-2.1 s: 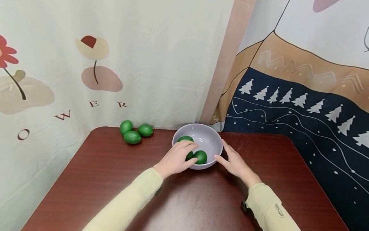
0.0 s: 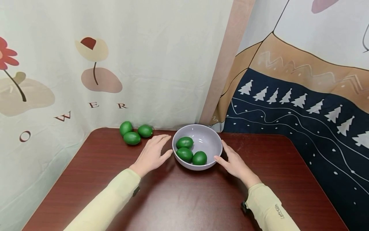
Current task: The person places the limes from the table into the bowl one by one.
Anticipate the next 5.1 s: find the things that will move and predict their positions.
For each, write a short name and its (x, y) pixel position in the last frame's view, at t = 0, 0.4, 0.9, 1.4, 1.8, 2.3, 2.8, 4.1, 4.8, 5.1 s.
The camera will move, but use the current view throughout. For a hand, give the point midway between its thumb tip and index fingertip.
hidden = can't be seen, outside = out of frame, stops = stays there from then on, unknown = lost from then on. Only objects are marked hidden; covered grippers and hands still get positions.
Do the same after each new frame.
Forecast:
left hand: (166, 144) (161, 143) (155, 141) (149, 139) (142, 137) (137, 138) (133, 137) (130, 137) (130, 140) (131, 141)

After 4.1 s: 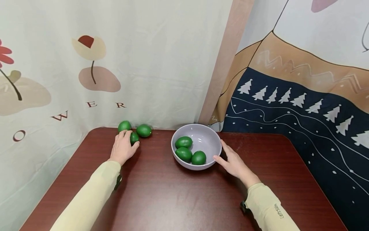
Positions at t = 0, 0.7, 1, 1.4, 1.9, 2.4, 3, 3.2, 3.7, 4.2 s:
green lime: (133, 137) (132, 139) (132, 139) (131, 140) (131, 139) (134, 138) (137, 136) (140, 135) (145, 134) (149, 133)
left hand: (129, 137) (129, 140) (129, 141) (128, 140) (127, 138) (130, 136) (134, 135) (136, 134) (141, 133) (146, 133)

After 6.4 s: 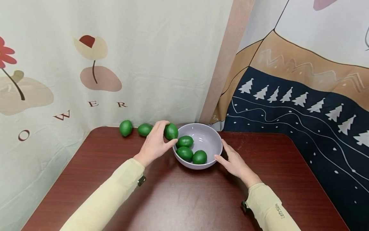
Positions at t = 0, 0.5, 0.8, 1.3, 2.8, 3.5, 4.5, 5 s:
green lime: (171, 132) (174, 132) (176, 133) (178, 135) (187, 139) (190, 142) (195, 144) (196, 143)
left hand: (168, 132) (171, 133) (173, 134) (176, 135) (185, 140) (188, 142) (194, 144) (194, 143)

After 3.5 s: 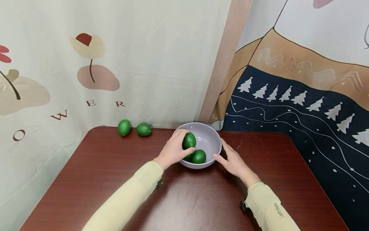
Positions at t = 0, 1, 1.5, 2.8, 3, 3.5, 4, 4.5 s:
green lime: (189, 141) (194, 143) (195, 143) stops
left hand: (187, 141) (193, 144) (193, 143) (195, 144) (195, 144) (195, 143) (194, 145) (188, 144)

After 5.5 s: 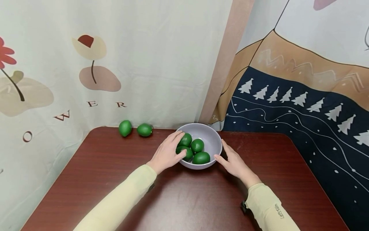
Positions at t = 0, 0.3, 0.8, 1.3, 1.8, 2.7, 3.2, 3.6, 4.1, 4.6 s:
left hand: (179, 142) (176, 141) (171, 139) (162, 136) (155, 135) (144, 132) (142, 130) (142, 130) (142, 131) (144, 133)

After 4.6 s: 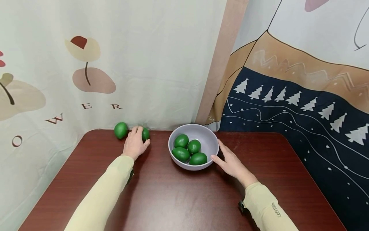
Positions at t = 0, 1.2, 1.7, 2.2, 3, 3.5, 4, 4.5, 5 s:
green lime: (144, 133) (146, 138) (146, 139) (147, 140) (153, 137) (158, 134) (163, 133) (168, 133) (173, 134)
left hand: (140, 134) (142, 138) (143, 138) (144, 138) (150, 136) (155, 134) (159, 132) (165, 133) (170, 134)

